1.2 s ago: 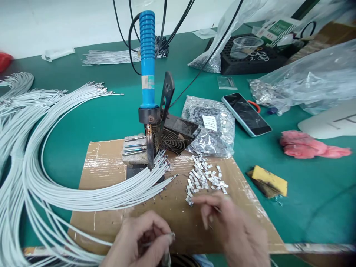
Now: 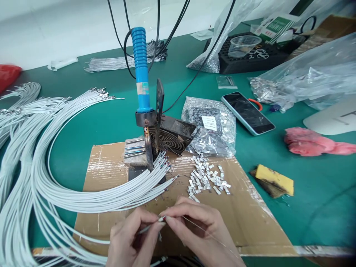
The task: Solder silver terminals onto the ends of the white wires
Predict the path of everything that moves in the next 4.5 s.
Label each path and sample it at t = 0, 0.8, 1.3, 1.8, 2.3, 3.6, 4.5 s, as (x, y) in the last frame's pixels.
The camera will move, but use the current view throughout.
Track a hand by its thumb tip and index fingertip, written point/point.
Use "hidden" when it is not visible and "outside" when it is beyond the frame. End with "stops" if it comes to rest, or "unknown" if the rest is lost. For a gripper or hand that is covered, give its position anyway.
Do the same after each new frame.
white wire: (81, 235) (79, 234) (80, 233) (80, 232) (81, 231) (84, 234) (87, 228)
small silver terminal: hidden hidden hidden hidden hidden (190, 188) (170, 207)
thin solder wire: (196, 225) (204, 239) (197, 224) (192, 242) (194, 231) (239, 231) (212, 224)
right hand: (163, 216)/(160, 220) (167, 216)/(165, 228) (164, 215)/(167, 227) (168, 215)/(163, 226) (170, 211)/(172, 229) (197, 190)/(197, 197) (170, 203)/(170, 211)

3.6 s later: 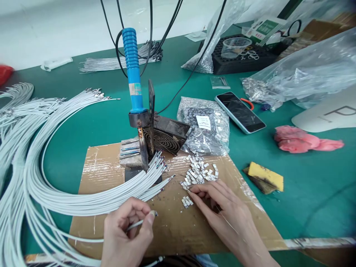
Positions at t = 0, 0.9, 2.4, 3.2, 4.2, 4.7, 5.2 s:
white wire: (77, 238) (78, 234) (80, 229) (77, 223) (77, 213) (76, 214) (76, 215)
small silver terminal: (185, 187) (166, 207) (158, 197) (151, 179) (148, 174) stops
thin solder wire: (233, 228) (206, 222) (185, 200) (176, 200) (177, 195) stops
left hand: (153, 212)/(151, 222) (153, 210)/(149, 219) (154, 199)/(151, 205) (143, 180)/(145, 189) (145, 174)/(144, 178) (143, 173)/(143, 179) (141, 173)/(143, 179)
right hand: (193, 189)/(193, 196) (165, 203)/(165, 211) (187, 195)/(172, 185) (162, 186)/(165, 198) (161, 180)/(161, 190) stops

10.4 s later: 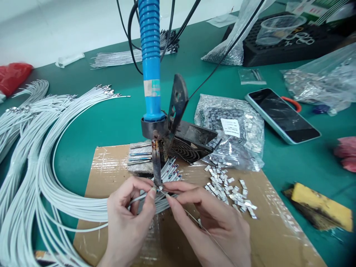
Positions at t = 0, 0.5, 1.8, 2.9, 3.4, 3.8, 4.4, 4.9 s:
thin solder wire: (200, 226) (201, 226) (202, 227) (201, 228) (222, 226) (216, 234) (204, 233) (204, 231)
right hand: (170, 197)/(170, 208) (170, 196)/(170, 209) (170, 195)/(169, 206) (170, 196)/(168, 206) (194, 187)/(184, 192) (190, 197)/(193, 218) (180, 201)/(182, 218) (178, 200)/(179, 216)

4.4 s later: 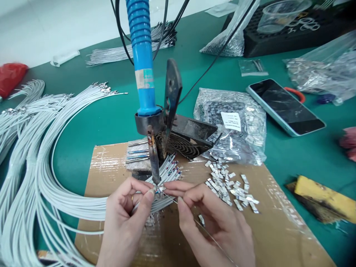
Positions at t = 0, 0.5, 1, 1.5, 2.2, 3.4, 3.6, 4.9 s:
white wire: (77, 231) (76, 231) (77, 230) (76, 229) (75, 230) (77, 233) (77, 233) (85, 247)
small silver terminal: (161, 189) (161, 188) (161, 186) (161, 185) (161, 185) (160, 187) (160, 187) (186, 239)
thin solder wire: (205, 230) (204, 228) (204, 227) (203, 226) (204, 227) (204, 229) (204, 229) (279, 264)
left hand: (151, 188)/(151, 200) (151, 186)/(152, 197) (150, 186)/(150, 196) (150, 184)/(150, 194) (151, 184)/(151, 194) (150, 190)/(152, 198) (150, 191)/(153, 200) (133, 220)/(143, 212)
right hand: (180, 199)/(182, 215) (177, 198)/(178, 213) (177, 195)/(178, 213) (177, 195)/(178, 213) (178, 196)/(179, 212) (179, 197)/(178, 212) (179, 197)/(179, 213) (220, 215)/(216, 217)

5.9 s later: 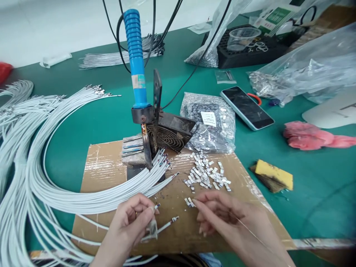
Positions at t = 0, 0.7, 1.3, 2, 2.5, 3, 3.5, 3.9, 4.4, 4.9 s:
thin solder wire: (250, 232) (198, 218) (196, 221) (199, 213) (199, 222) (194, 217) (193, 219) (191, 220) (198, 217) (186, 222)
left hand: (155, 203)/(154, 217) (153, 198)/(151, 213) (156, 199)/(151, 214) (155, 200)/(150, 215) (150, 208)/(157, 214) (150, 201)/(150, 217) (150, 203)/(150, 218) (151, 204)/(151, 219) (152, 207)/(155, 221) (151, 196)/(148, 206)
right hand: (192, 198)/(196, 200) (160, 201)/(158, 207) (157, 204)/(150, 205) (163, 197)/(161, 197) (161, 199)/(156, 206) (159, 200)/(152, 201) (156, 203)/(149, 204) (155, 206)/(151, 208) (156, 206)/(157, 214) (154, 202)/(152, 208)

